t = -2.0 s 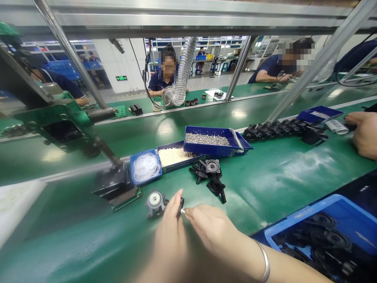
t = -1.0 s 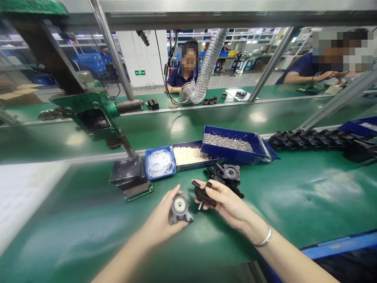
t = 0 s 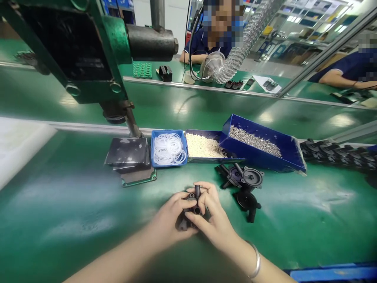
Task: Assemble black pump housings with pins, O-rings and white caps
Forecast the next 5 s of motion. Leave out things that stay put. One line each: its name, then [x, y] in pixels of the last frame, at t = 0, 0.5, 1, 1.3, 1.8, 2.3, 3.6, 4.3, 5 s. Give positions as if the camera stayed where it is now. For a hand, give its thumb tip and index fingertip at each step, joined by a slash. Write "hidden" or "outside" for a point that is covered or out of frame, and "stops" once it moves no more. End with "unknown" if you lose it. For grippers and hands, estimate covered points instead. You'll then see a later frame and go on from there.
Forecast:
black pump housing with white rotor: [187, 220] [190, 217] [190, 223] [194, 221] [191, 218] [204, 230] [197, 227] [197, 225] [192, 223]
black pump cover with spout: [195, 204] [199, 209] [197, 217] [202, 216] [197, 212] [209, 219] [200, 216] stops
small silver screw: hidden hidden hidden hidden [271, 133] [229, 220] [213, 216] [212, 217] [209, 218]
left hand: [177, 230]/[180, 205] [178, 232]/[179, 206] [177, 224]/[182, 207] [182, 229]/[189, 205] [186, 220]/[192, 209] [182, 210]/[185, 196] [163, 215]/[169, 215] [172, 228]/[175, 198] [179, 222]/[184, 197]
right hand: [174, 213]/[186, 215] [173, 218]/[185, 217] [234, 130]/[236, 132] [226, 133]/[227, 133] [242, 121]/[241, 129] [202, 213]/[198, 209] [197, 218]/[187, 214] [214, 217]/[201, 202] [231, 137]/[234, 140]

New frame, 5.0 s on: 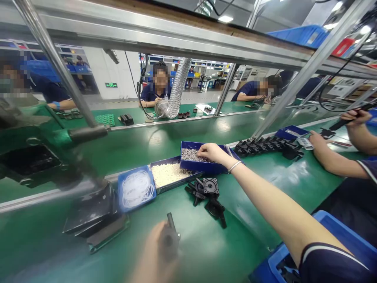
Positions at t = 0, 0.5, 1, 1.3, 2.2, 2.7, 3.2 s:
small silver screw: hidden [181, 171] [160, 221] [166, 222] hidden hidden [163, 220]
small silver screw: hidden hidden hidden hidden [197, 149] [168, 243] [169, 252]
left hand: [156, 254]/[153, 224] [157, 257]/[152, 221] [158, 261]/[144, 225] [157, 262]/[146, 224] [155, 258]/[156, 229] [158, 263]/[144, 225] [156, 265]/[143, 227]
right hand: [181, 156]/[184, 157] [167, 168]/[169, 170] [150, 228]/[150, 231] [163, 199]/[155, 189] [183, 152]/[184, 153] [162, 253]/[156, 255] [165, 265]/[153, 267]

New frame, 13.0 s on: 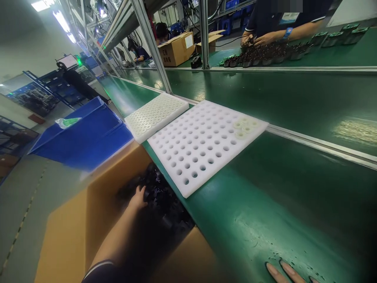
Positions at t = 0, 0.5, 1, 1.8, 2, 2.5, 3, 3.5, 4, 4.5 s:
black pump housing: hidden hidden [135, 233] hidden hidden outside hidden hidden hidden hidden
left hand: [132, 199]/[131, 192] [133, 199]/[130, 193] [106, 214]/[122, 200] unknown

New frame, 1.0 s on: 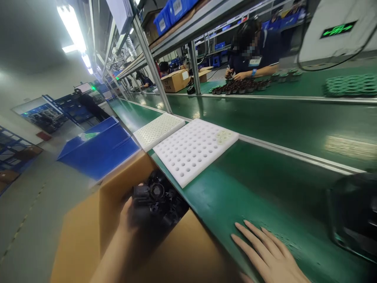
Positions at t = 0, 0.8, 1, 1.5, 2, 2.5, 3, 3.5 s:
black pump housing: [143, 201] hidden hidden outside hidden hidden hidden hidden
black pump housing: [140, 214] outside outside outside outside outside [372, 280] outside
black pump housing: hidden outside outside outside outside outside [295, 281] [293, 261]
left hand: [121, 196]/[131, 191] [307, 271]/[281, 238] outside/[286, 240] [297, 274]/[315, 247] outside/[353, 279] outside/[296, 227] [277, 265]/[260, 218] [249, 241]/[237, 216]

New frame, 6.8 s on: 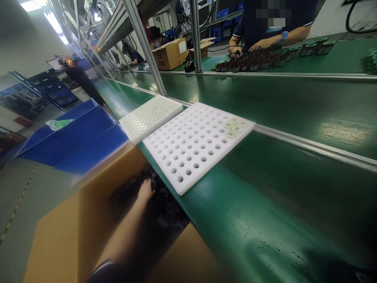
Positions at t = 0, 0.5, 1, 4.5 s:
black pump housing: hidden [151, 189] [185, 220] [325, 248]
left hand: [139, 189]/[137, 184] [140, 197]/[138, 194] [164, 213]/[161, 200] [225, 208]/[210, 196]

